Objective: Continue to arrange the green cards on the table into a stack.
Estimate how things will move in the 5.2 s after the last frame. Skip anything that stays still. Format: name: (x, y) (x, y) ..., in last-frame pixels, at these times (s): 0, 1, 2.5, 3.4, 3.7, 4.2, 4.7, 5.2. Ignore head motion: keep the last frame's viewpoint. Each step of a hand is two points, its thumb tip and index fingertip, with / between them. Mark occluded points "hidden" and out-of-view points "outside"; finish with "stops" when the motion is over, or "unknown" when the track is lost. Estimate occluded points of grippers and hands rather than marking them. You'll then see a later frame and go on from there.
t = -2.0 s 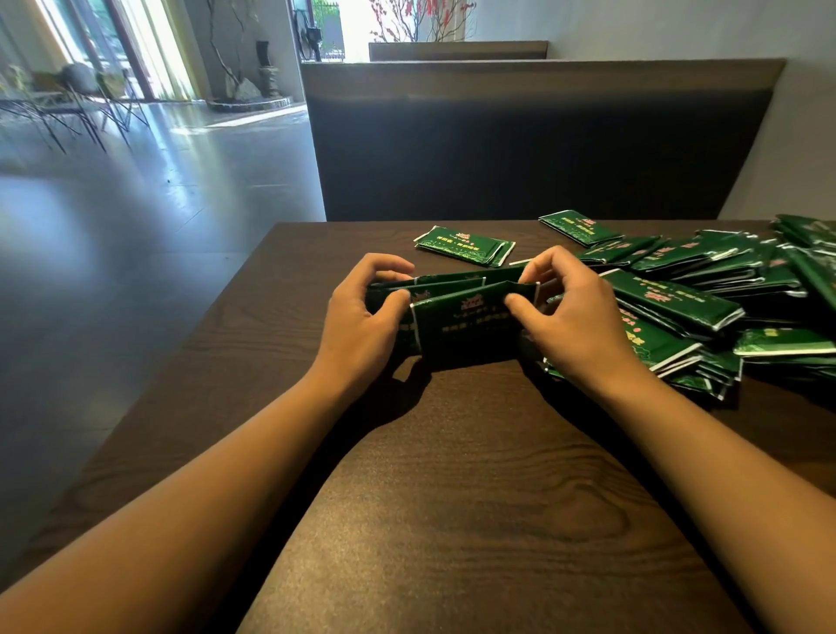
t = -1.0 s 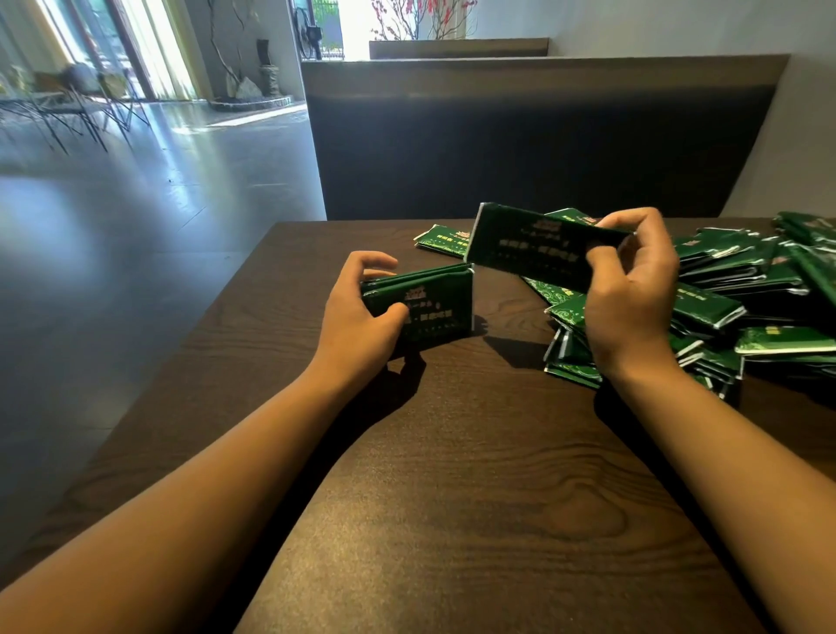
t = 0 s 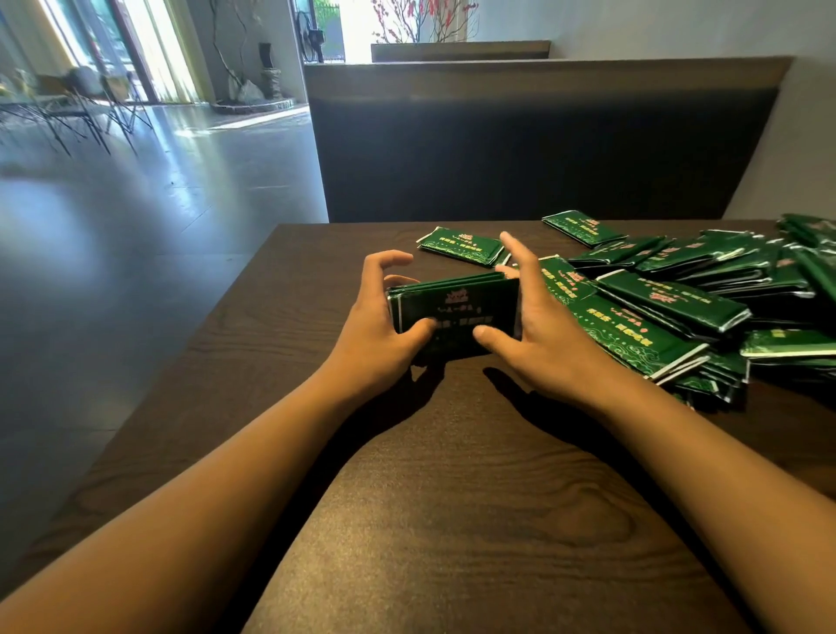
stack of green cards: (453, 314) (362, 263) (360, 279) (415, 302) (420, 311) (391, 275) (389, 279) (376, 278)
green card packet: (457, 320) (366, 267) (365, 283) hidden hidden hidden hidden hidden
green card packet: (462, 244) (462, 244) (458, 289) (431, 319) (424, 317) (396, 281) (392, 285) (379, 283)
green card packet: hidden hidden hidden hidden hidden (460, 297) (458, 313) (481, 300)
left hand: (434, 320)/(413, 257) (360, 287)/(315, 237) (355, 290)/(316, 254) (384, 270)/(387, 268) (426, 315)/(410, 265) (384, 290)/(366, 254) (380, 291)/(361, 255) (367, 293)/(346, 257)
right hand: (469, 330)/(493, 233) (442, 268)/(466, 216) (448, 324)/(455, 237) (437, 303)/(446, 280) (431, 304)/(426, 268) (462, 285)/(464, 242) (443, 325)/(461, 306) (494, 275)/(491, 271)

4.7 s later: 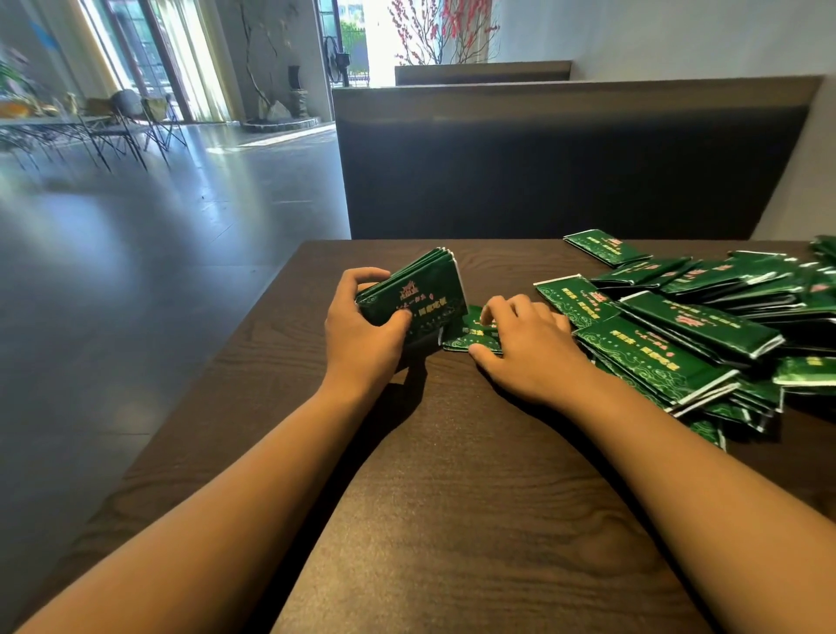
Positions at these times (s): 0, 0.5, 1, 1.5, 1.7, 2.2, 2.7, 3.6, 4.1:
stack of green cards: (414, 298) (401, 297) (450, 322) (453, 320) (452, 326) (438, 319) (432, 316) (432, 309) (453, 317)
green card packet: (481, 332) (505, 320) (464, 332) (457, 328) (455, 333) (441, 326) (435, 323) hidden hidden
green card packet: (575, 299) (575, 299) (575, 299) (575, 299) (562, 304) (533, 313) (530, 312) (472, 332) (457, 327)
left hand: (405, 310)/(387, 274) (392, 311)/(373, 276) (430, 294)/(434, 296) (452, 349)/(429, 274) (435, 341)/(420, 277) (425, 335)/(403, 277) (425, 328)/(394, 274) (426, 285)/(402, 270) (432, 340)/(416, 267)
right hand: (466, 344)/(483, 325) (518, 296)/(515, 291) (469, 331)/(471, 283) (466, 345)/(437, 290) (502, 301)/(500, 250) (508, 330)/(522, 325) (500, 334)/(532, 268) (471, 335)/(460, 299) (469, 325)/(491, 244)

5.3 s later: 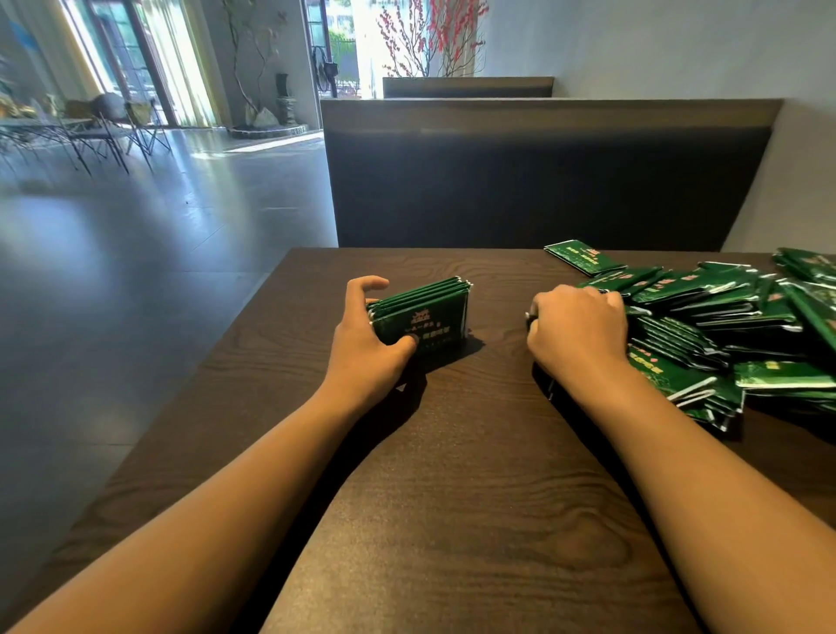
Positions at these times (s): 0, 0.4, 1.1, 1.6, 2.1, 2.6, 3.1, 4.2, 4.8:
stack of green cards: (421, 322) (419, 322) (432, 327) (431, 325) (443, 332) (438, 328) (437, 330) (448, 338) (431, 320)
green card packet: (588, 318) (505, 319) (440, 339) (432, 334) (445, 343) (449, 339) (454, 342) hidden hidden
green card packet: (652, 369) (652, 369) (652, 369) (652, 369) (606, 361) (564, 354) (575, 359) (467, 392) (463, 368)
green card packet: hidden hidden hidden hidden hidden hidden hidden (579, 350) (550, 343)
left hand: (409, 340)/(387, 283) (405, 336)/(387, 285) (422, 350)/(400, 279) (430, 347)/(402, 287) (438, 352)/(414, 292) (434, 348)/(407, 291) (432, 347)/(405, 291) (436, 367)/(421, 288) (431, 346)/(398, 290)
right hand: (539, 314)/(539, 315) (476, 312)/(471, 302) (464, 301)/(462, 261) (456, 316)/(466, 267) (572, 366)/(563, 323) (555, 346)/(546, 334) (551, 339)/(533, 331) (473, 372)/(446, 286) (519, 373)/(543, 321)

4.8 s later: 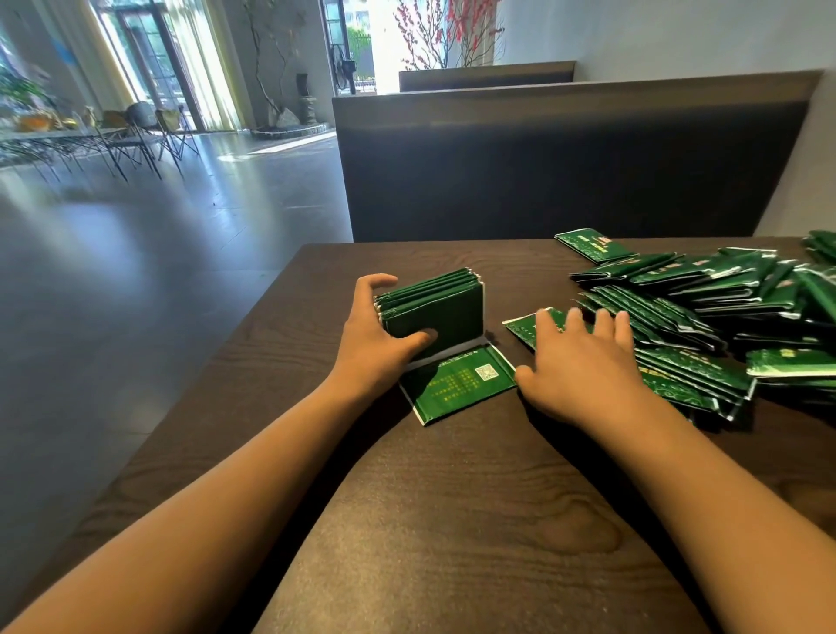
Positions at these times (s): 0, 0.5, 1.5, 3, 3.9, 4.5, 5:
stack of green cards: (431, 311) (425, 309) (406, 283) (425, 331) (436, 311) (438, 322) (443, 313)
green card packet: (445, 354) (441, 350) (428, 321) (426, 336) hidden hidden hidden
green card packet: (549, 332) (523, 335) (488, 370) (466, 296) (434, 350) (501, 285) (444, 310)
left hand: (432, 336)/(399, 282) (426, 331)/(393, 282) (412, 300)/(368, 265) (431, 329)/(427, 295) (421, 313)/(408, 290) (412, 310)/(410, 291) (386, 267)/(425, 290)
right hand: (520, 362)/(546, 311) (537, 356)/(526, 339) (513, 333)/(501, 334) (537, 255)/(525, 234) (469, 327)/(459, 317) (529, 270)/(534, 259) (477, 354)/(467, 339)

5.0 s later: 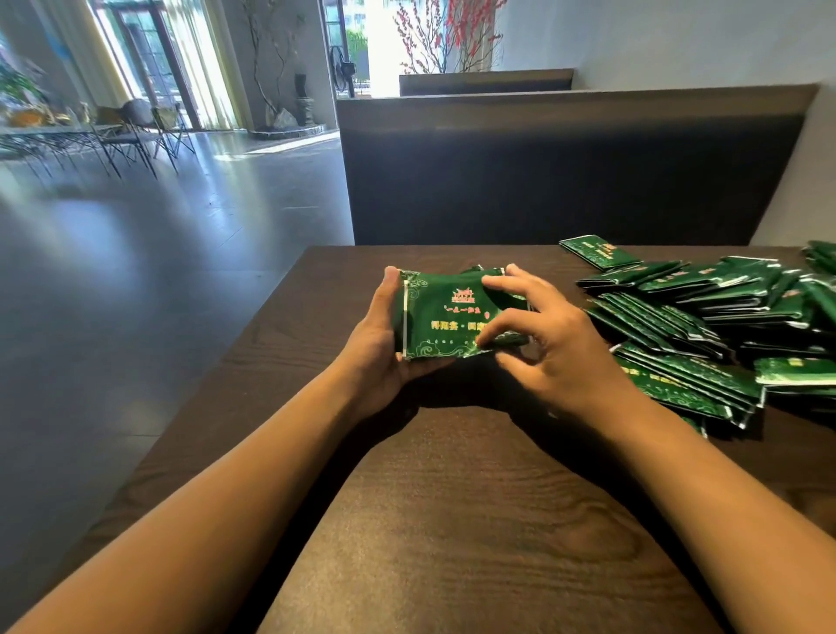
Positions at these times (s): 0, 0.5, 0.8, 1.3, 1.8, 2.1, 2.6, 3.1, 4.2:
stack of green cards: (457, 318) (481, 335) (474, 331) (477, 331) (473, 326) (470, 325) (473, 325) (467, 331) (410, 308)
green card packet: (462, 315) (484, 347) (477, 345) (479, 346) (475, 343) (473, 342) (475, 339) (471, 343) (414, 315)
bunch of green card packets: (657, 325) (657, 325) (657, 325) (657, 325) (657, 325) (657, 325) (657, 325) (663, 319) (546, 300)
left hand: (402, 271)/(437, 295) (472, 374)/(454, 275) (476, 368)/(434, 269) (482, 368)/(437, 268) (472, 371)/(429, 273) (469, 366)/(428, 277) (466, 363)/(433, 283) (462, 356)/(434, 292) (412, 319)/(372, 277)
right hand: (491, 359)/(482, 344) (497, 361)/(512, 267) (492, 363)/(496, 280) (512, 357)/(489, 276) (505, 371)/(465, 294) (505, 369)/(461, 319) (512, 332)/(490, 293) (573, 355)/(588, 328) (538, 328)/(535, 305)

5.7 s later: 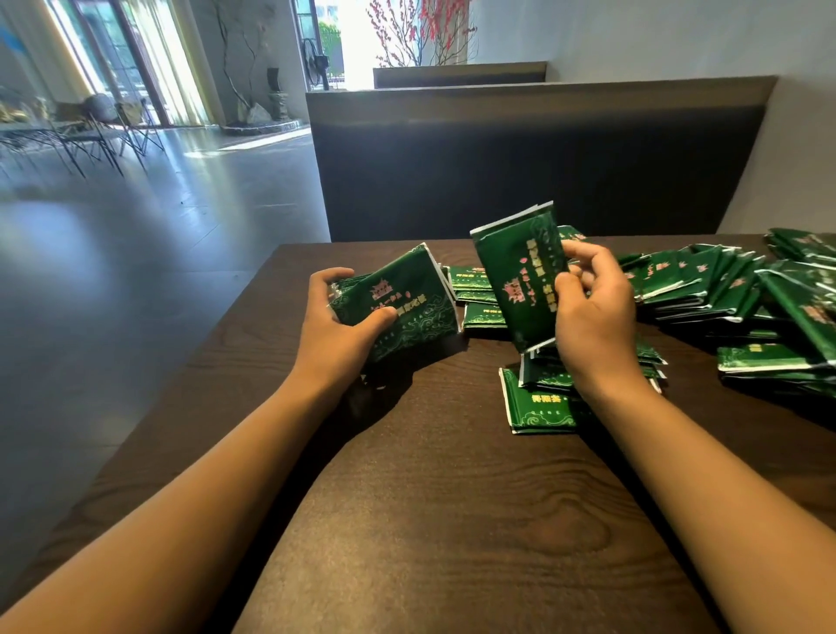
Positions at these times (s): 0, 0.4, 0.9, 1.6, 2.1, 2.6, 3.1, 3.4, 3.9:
stack of green cards: (396, 307) (415, 332) (421, 325) (434, 333) (426, 331) (424, 333) (406, 320) (397, 314) (419, 323)
green card packet: (525, 275) (448, 293) (428, 338) (438, 348) (429, 346) (428, 347) (410, 331) hidden hidden
green card packet: hidden hidden hidden hidden hidden (518, 308) (516, 269) (456, 313) (433, 337)
left hand: (392, 310)/(356, 273) (415, 339)/(388, 284) (422, 351)/(397, 280) (445, 373)/(417, 273) (424, 358)/(392, 264) (426, 355)/(391, 267) (408, 342)/(372, 268) (413, 334)/(371, 268) (423, 355)/(392, 272)
right hand: (564, 270)/(554, 247) (492, 301)/(491, 288) (455, 358)/(445, 336) (449, 366)/(435, 285) (505, 318)/(508, 279) (520, 315)/(513, 306) (537, 270)/(541, 261) (460, 342)/(463, 327) (444, 380)/(441, 357)

